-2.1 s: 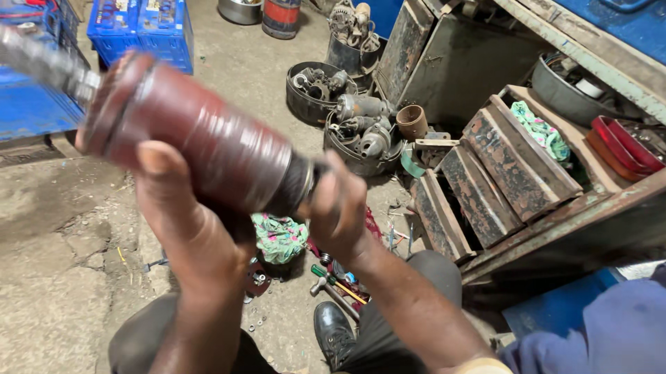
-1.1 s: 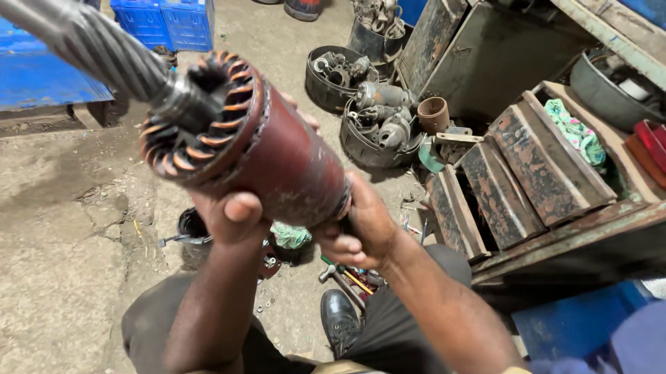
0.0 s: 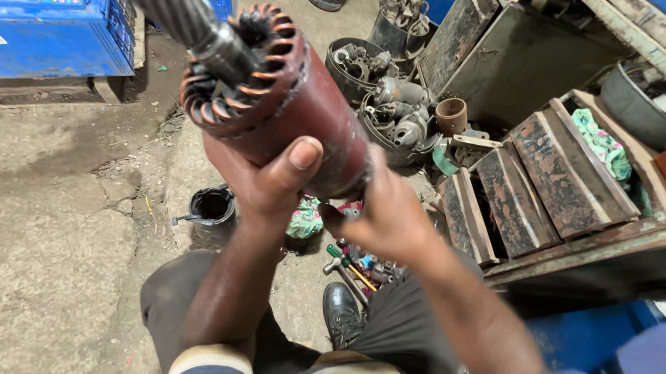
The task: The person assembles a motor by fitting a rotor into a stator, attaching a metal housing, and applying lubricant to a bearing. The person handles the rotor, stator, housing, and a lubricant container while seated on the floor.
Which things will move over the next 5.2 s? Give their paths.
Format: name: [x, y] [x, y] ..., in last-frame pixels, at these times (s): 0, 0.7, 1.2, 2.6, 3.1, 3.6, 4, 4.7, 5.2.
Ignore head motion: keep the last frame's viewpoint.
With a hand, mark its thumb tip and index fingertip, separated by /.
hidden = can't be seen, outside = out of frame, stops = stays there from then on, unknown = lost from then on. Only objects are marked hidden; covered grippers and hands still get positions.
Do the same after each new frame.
red motor rotor with steel shaft: [291, 109] [303, 123] [298, 113] [292, 102] [292, 112] [304, 121] [290, 113] [264, 170] [210, 161]
small dark piece of sandpaper: hidden hidden hidden [365, 187] [370, 190] [375, 193] [380, 195] [360, 213] [353, 219]
left hand: [302, 153]/[264, 74] [295, 159]/[281, 77] [314, 125]/[284, 71] [309, 109]/[279, 60] [307, 110]/[259, 72] [319, 139]/[278, 82] [279, 118]/[272, 68] [147, 133]/[295, 114] [223, 192]/[261, 174]
right hand: [329, 216]/[353, 150] [336, 235]/[310, 201] [307, 204]/[315, 179] [362, 201]/[353, 165] [375, 156]/[354, 158] [371, 164]/[340, 169] [372, 174]/[356, 167] [381, 255]/[370, 237] [349, 230]/[353, 221]

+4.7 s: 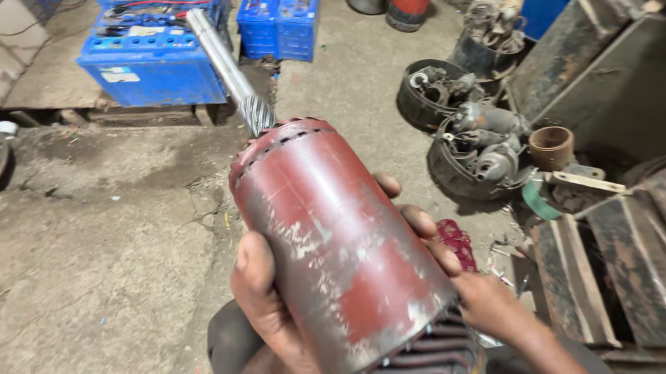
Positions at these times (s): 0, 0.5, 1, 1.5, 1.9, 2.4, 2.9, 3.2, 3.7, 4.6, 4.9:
red motor rotor with steel shaft: [343, 249] [285, 210] [323, 222] [332, 272] [365, 289] [400, 239] [592, 256] [591, 246] [573, 219] [532, 264] [467, 295]
round metal end cap: [405, 250] [405, 250] [405, 250] [405, 250] [405, 250] [405, 250] [400, 244] [395, 250] [401, 205] [373, 246] [360, 250]
small dark piece of sandpaper: [426, 243] [416, 246] [416, 254] stops
left hand: [234, 221]/[377, 177] [296, 247]/[330, 216] [327, 204]/[314, 199] [348, 260]/[337, 251] [371, 259]/[374, 265] [377, 199]/[392, 264] [417, 244]/[394, 223] [412, 267]/[394, 237] [378, 190]/[397, 194] [316, 225]/[370, 216] [319, 229]/[353, 227]
right hand: [450, 300]/[438, 277] [412, 259]/[416, 249] [387, 298]/[393, 288] [342, 234]/[338, 237] [374, 289]/[368, 238] [392, 276]/[409, 215] [586, 263]/[551, 235] [592, 269]/[555, 239] [599, 264]/[536, 213] [525, 297]/[518, 265] [461, 332]/[479, 304]

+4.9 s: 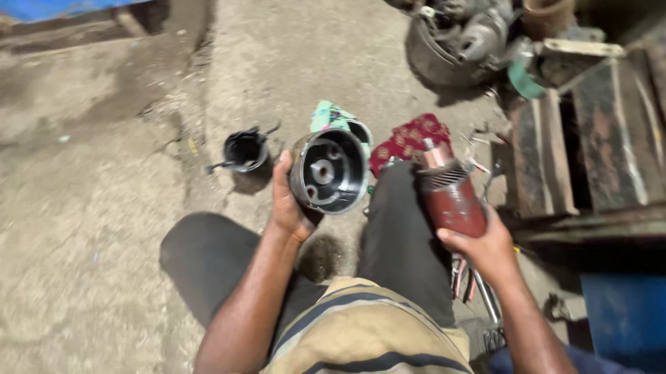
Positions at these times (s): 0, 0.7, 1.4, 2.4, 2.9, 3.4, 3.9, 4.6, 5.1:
red motor rotor with steel shaft: [453, 203] [417, 198] [409, 194] [410, 191] [414, 189] [416, 190] [413, 187] stops
round metal end cap: [330, 171] [347, 163] [354, 170] [364, 173] [366, 171] [370, 174] [366, 170] stops
left hand: [282, 152]/[324, 145] [321, 137]/[349, 143] [338, 142]/[359, 151] [363, 155]/[349, 144] [321, 129]/[321, 135] [342, 140]/[335, 118] [376, 185]/[357, 134] [374, 180]/[357, 135] [374, 179]/[357, 136]
right hand: [443, 239]/[466, 210] [418, 233]/[439, 178] [414, 230]/[427, 175] [412, 225]/[423, 168] [416, 223]/[424, 166] [417, 222]/[422, 167] stops

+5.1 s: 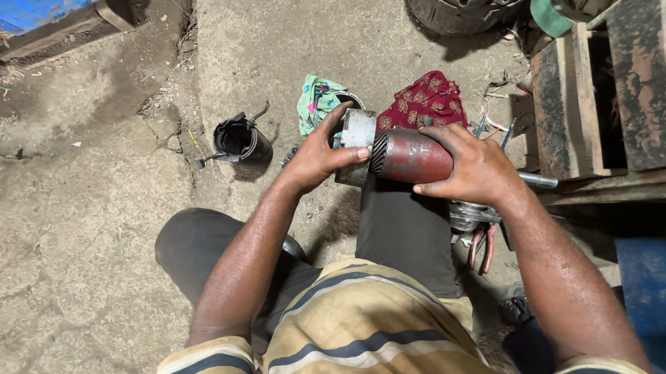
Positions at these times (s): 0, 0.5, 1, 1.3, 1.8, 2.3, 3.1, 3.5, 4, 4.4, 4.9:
red motor rotor with steel shaft: [414, 156] [413, 156] [419, 153] [433, 158] [453, 179] [481, 218] [440, 181] [418, 166] [409, 165] stops
round metal end cap: [356, 144] [354, 145] [303, 124] [301, 123] [347, 121] [394, 108] [402, 115] stops
metal drive housing with long bolts: [470, 216] [470, 216] [470, 216] [470, 216] [470, 216] [470, 216] [470, 216] [470, 216] [470, 216] [504, 205] [482, 201]
left hand: [366, 154]/[349, 102] [363, 150]/[349, 102] [316, 119]/[292, 89] [305, 114]/[283, 95] [361, 118]/[323, 94] [418, 121]/[393, 87] [403, 110]/[399, 76] [412, 206]/[431, 138] [403, 201]/[417, 133] [404, 203]/[417, 138] [406, 204]/[418, 140]
right hand: [420, 194]/[423, 127] [420, 194]/[425, 128] [423, 192]/[433, 127] [433, 199]/[451, 135] [448, 214]/[477, 154] [472, 246]/[511, 190] [444, 218]/[472, 157] [434, 206]/[447, 141] [468, 219]/[460, 224] [463, 189]/[455, 199] [462, 197]/[462, 200]

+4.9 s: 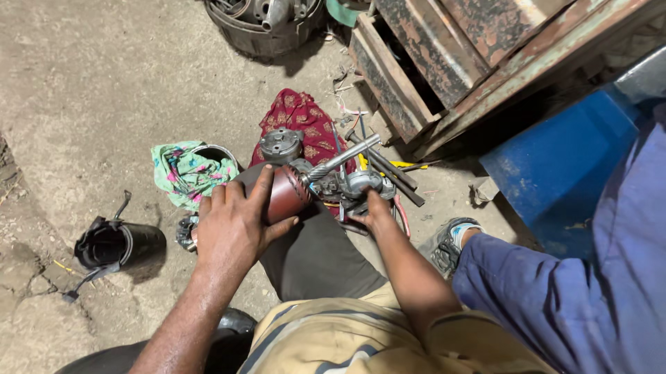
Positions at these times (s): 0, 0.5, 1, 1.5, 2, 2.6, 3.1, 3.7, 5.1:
red motor rotor with steel shaft: [276, 194] [274, 191] [272, 208] [323, 195] [319, 185] [337, 184] [333, 177] [348, 187] [334, 202]
metal drive housing with long bolts: [359, 187] [372, 171] [328, 57] [135, 137] [167, 193] [161, 188] [161, 188] [161, 188] [197, 159]
left hand: [292, 227]/[267, 167] [292, 224]/[264, 165] [281, 226]/[278, 177] [327, 200]/[331, 175] [333, 202]/[327, 190] [334, 198]/[324, 158] [360, 202]/[311, 139] [361, 180]/[307, 155] [152, 155]/[169, 158]
right hand: [363, 186]/[366, 188] [380, 183]/[384, 170] [354, 78]/[366, 37] [156, 120]/[132, 74] [197, 182]/[148, 181] [160, 122]/[93, 75] [369, 239]/[361, 212] [339, 239]/[368, 176] [352, 242]/[359, 180]

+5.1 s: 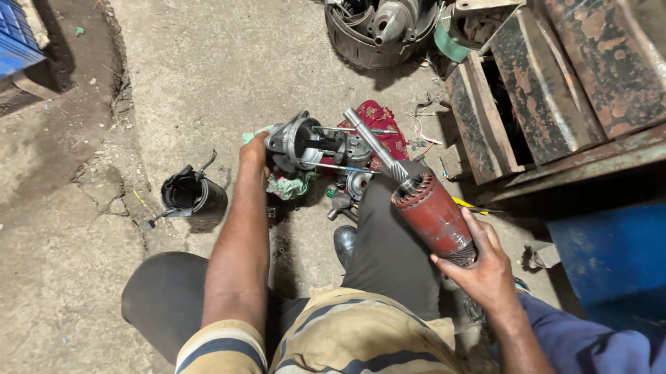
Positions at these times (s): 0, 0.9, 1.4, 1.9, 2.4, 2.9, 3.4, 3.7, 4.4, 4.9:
red motor rotor with steel shaft: [432, 218] [438, 217] [391, 209] [394, 192] [394, 191] [397, 189] [393, 190] [389, 191] [392, 176] [387, 189]
metal drive housing with long bolts: [299, 143] [270, 115] [300, 136] [336, 142] stops
left hand: [264, 129]/[273, 136] [228, 110]/[244, 97] [245, 117]/[248, 103] [282, 118]/[280, 102] [282, 118]/[280, 99] [286, 118]/[280, 96] [282, 105]/[282, 98] [270, 104]/[276, 95] stops
right hand: [435, 260]/[466, 206] [444, 263]/[467, 201] [410, 250]/[415, 188] [413, 232]/[421, 189] [414, 233]/[421, 189] [414, 225]/[416, 206] [422, 231]/[422, 207] [412, 231]/[420, 220] [419, 206]/[422, 211] [413, 224]/[415, 205]

